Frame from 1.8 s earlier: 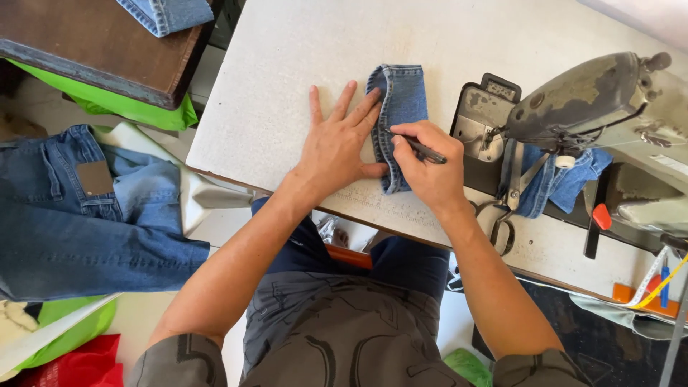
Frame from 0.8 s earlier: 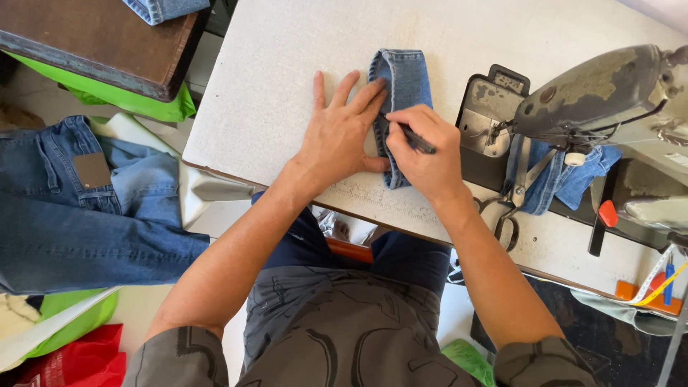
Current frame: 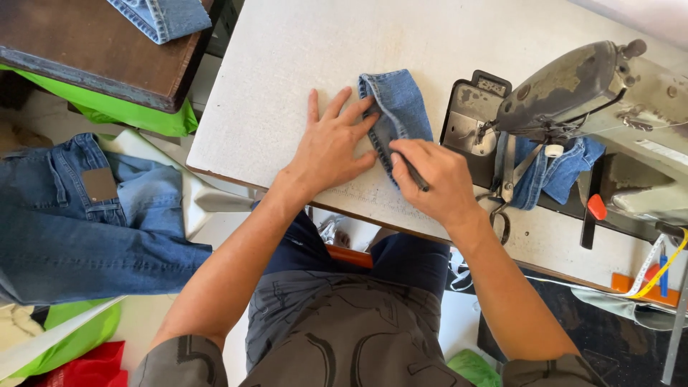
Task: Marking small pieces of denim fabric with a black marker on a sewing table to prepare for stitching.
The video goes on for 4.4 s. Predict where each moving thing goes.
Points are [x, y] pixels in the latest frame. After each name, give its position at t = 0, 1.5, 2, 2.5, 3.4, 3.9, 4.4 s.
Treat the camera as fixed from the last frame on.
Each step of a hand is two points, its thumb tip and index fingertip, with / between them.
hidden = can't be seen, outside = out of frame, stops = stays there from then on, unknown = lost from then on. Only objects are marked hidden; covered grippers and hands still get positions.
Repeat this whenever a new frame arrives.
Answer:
black marker pen: [412, 170] [417, 131] [418, 133] [421, 173] [421, 151] [415, 143] [429, 160]
light blue denim hem piece: [398, 118] [396, 108] [393, 123] [404, 136] [401, 125] stops
left hand: [375, 157]/[376, 117] [386, 136]/[369, 79] [386, 147]/[381, 113] [387, 167]/[380, 126] [389, 161]/[378, 100] stops
right hand: [389, 155]/[390, 151] [398, 126]/[389, 126] [403, 111]/[401, 92] [394, 167]/[406, 143] [395, 140]/[390, 129] [396, 133]/[385, 132] [404, 142]/[393, 145]

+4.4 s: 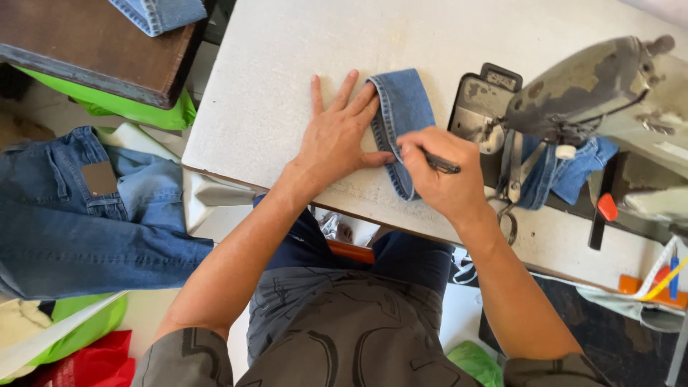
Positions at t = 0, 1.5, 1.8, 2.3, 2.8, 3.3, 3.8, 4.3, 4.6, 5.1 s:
black marker pen: [434, 160] [413, 148] [412, 133] [415, 142] [495, 193] [588, 297] [536, 269] [502, 274] [502, 292] [517, 328]
light blue denim hem piece: [403, 120] [400, 109] [397, 105] [396, 107] [403, 121] [236, 2] hidden hidden hidden hidden
darker blue denim hem piece: [535, 176] [535, 176] [535, 176] [535, 176] [535, 176] [535, 176] [535, 176] [646, 225] [681, 231] outside
large metal tailor's scissors: [513, 189] [513, 189] [513, 189] [513, 189] [513, 189] [513, 189] [553, 206] [538, 225] [542, 222] [521, 249]
left hand: [393, 159]/[380, 90] [390, 147]/[371, 89] [393, 148]/[376, 82] [389, 147]/[376, 82] [392, 149]/[383, 92] outside [527, 207]/[548, 205] [639, 226]/[639, 220] [655, 206]/[664, 218] outside
right hand: [407, 141]/[396, 144] [393, 138]/[385, 130] [392, 124]/[384, 115] [394, 133]/[385, 130] [481, 166]/[452, 173] [568, 256]/[533, 264] [519, 246]/[539, 237] [504, 248]/[506, 247] [525, 276]/[507, 271] [514, 292]/[510, 290]

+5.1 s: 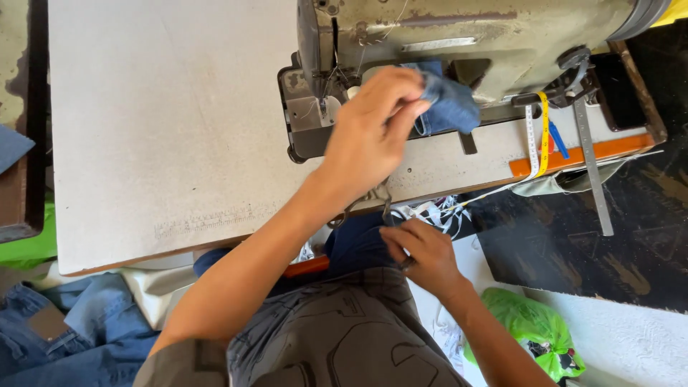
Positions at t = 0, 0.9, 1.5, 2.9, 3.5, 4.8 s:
black marker pen: [406, 261] [283, 179] [209, 182] [227, 145] [211, 138] [215, 117]
darker blue denim hem piece: [447, 102] [208, 133] [199, 128] [214, 128] [208, 116] [220, 105]
large metal tailor's scissors: [378, 191] [377, 148] stops
left hand: [424, 102]/[417, 107] [214, 169]/[212, 162] [224, 168]/[205, 144] [228, 161]/[191, 124] [221, 160]/[192, 121] [225, 152]/[211, 104]
right hand: [392, 231]/[383, 232] [273, 161]/[258, 169] [189, 186]/[174, 170] [205, 147]/[195, 150] [190, 141]/[181, 137] [197, 117]/[186, 111]

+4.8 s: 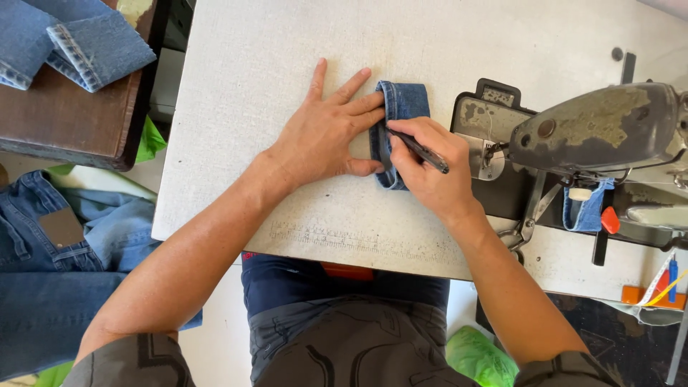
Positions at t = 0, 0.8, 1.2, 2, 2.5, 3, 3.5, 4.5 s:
black marker pen: [419, 149] [429, 186] [419, 207] [439, 247] [438, 202] [437, 215] [435, 227] [434, 171]
darker blue denim hem piece: [402, 118] [400, 126] [410, 144] [411, 168] [405, 153] [405, 157] [405, 158] [399, 127]
left hand: [380, 170]/[389, 109] [382, 171]/[386, 106] [393, 175]/[390, 143] [396, 203]/[385, 150] [399, 208]/[388, 140] [401, 204]/[383, 143] [399, 204]/[384, 140] [391, 176]/[380, 119]
right hand: [394, 137]/[387, 125] [402, 163]/[390, 151] [406, 184]/[411, 177] [405, 217]/[397, 208] [410, 185]/[406, 182] [410, 205]/[399, 206] [410, 216]/[400, 216] [406, 162]/[395, 158]

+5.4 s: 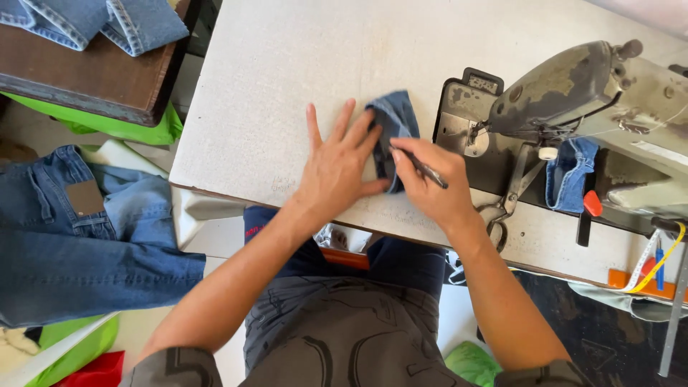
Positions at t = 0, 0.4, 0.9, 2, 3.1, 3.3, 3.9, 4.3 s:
black marker pen: [420, 167] [421, 148] [405, 142] [398, 133] [417, 153] [428, 166] [412, 136] [407, 149]
darker blue denim hem piece: [393, 127] [389, 126] [387, 120] [385, 115] [389, 118] [392, 128] [384, 112] [385, 113]
left hand: [386, 184]/[380, 129] [386, 157]/[376, 124] [384, 157]/[373, 110] [383, 167]/[375, 111] [385, 169]/[373, 102] [391, 159]/[376, 127] [382, 159]/[367, 102] [381, 158]/[367, 102]
right hand: [395, 150]/[387, 144] [395, 133]/[393, 127] [383, 131]/[375, 127] [380, 111]/[373, 109] [388, 140]/[384, 140] [395, 145]/[391, 143] [387, 123]/[379, 119] [379, 134]/[375, 132]

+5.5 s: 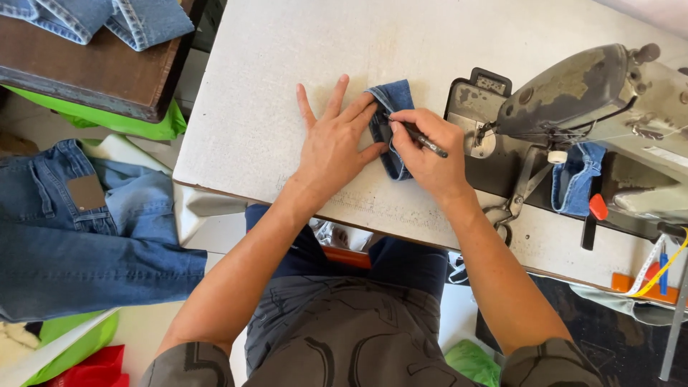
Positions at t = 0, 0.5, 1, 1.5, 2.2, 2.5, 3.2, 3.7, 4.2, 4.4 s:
black marker pen: [420, 138] [421, 136] [427, 167] [444, 169] [423, 145] [434, 148] [394, 132] [451, 175] [432, 152] [432, 150]
darker blue denim hem piece: [391, 118] [391, 116] [402, 132] [402, 139] [396, 128] [398, 131] [393, 136] [410, 132] [411, 121] [412, 119]
left hand: [387, 148]/[374, 105] [387, 147]/[377, 105] [395, 160]/[388, 117] [394, 163]/[388, 124] [395, 164]/[384, 114] [396, 165]/[386, 115] [394, 156]/[393, 140] [398, 162]/[400, 130] [397, 162]/[397, 113] [397, 161]/[398, 110]
right hand: [395, 119]/[390, 119] [393, 119]/[386, 121] [396, 143]/[393, 149] [411, 138]/[403, 142] [392, 125]/[389, 128] [395, 128]/[392, 136] [390, 108]/[383, 105] [431, 136]/[427, 108] [410, 134]/[404, 126] [408, 132]/[403, 124]

